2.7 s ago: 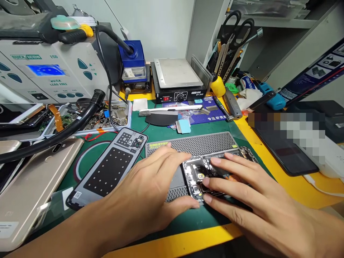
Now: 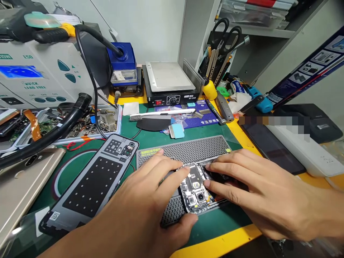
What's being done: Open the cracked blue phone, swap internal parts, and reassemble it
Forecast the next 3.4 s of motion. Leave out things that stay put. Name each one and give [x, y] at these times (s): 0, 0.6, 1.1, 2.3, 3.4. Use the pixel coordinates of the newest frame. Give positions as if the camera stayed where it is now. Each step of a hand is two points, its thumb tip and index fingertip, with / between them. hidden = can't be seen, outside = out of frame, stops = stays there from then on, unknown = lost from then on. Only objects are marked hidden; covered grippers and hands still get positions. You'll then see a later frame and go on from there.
opened smartphone with exposed internals: [212, 183] [215, 184] [229, 196] [248, 192] [233, 167]
left hand: [186, 208]/[193, 176] [186, 210]/[195, 173] [179, 213]/[192, 173] unknown
right hand: [240, 203]/[210, 185] [238, 198]/[207, 183] [269, 112]/[264, 110] [270, 211]/[217, 180] [244, 150]/[203, 181]

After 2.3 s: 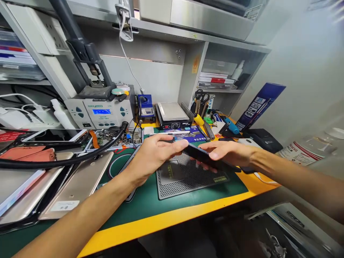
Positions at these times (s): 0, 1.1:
left hand: [188, 141]/[179, 139] [172, 133]/[172, 143]
right hand: [212, 160]/[200, 162] [207, 144]/[194, 164]

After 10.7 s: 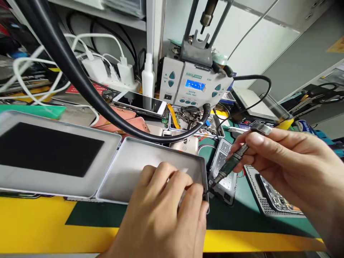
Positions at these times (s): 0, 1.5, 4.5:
precision screwdriver: [238, 156] hidden outside
left hand: [193, 197]/[198, 196] outside outside

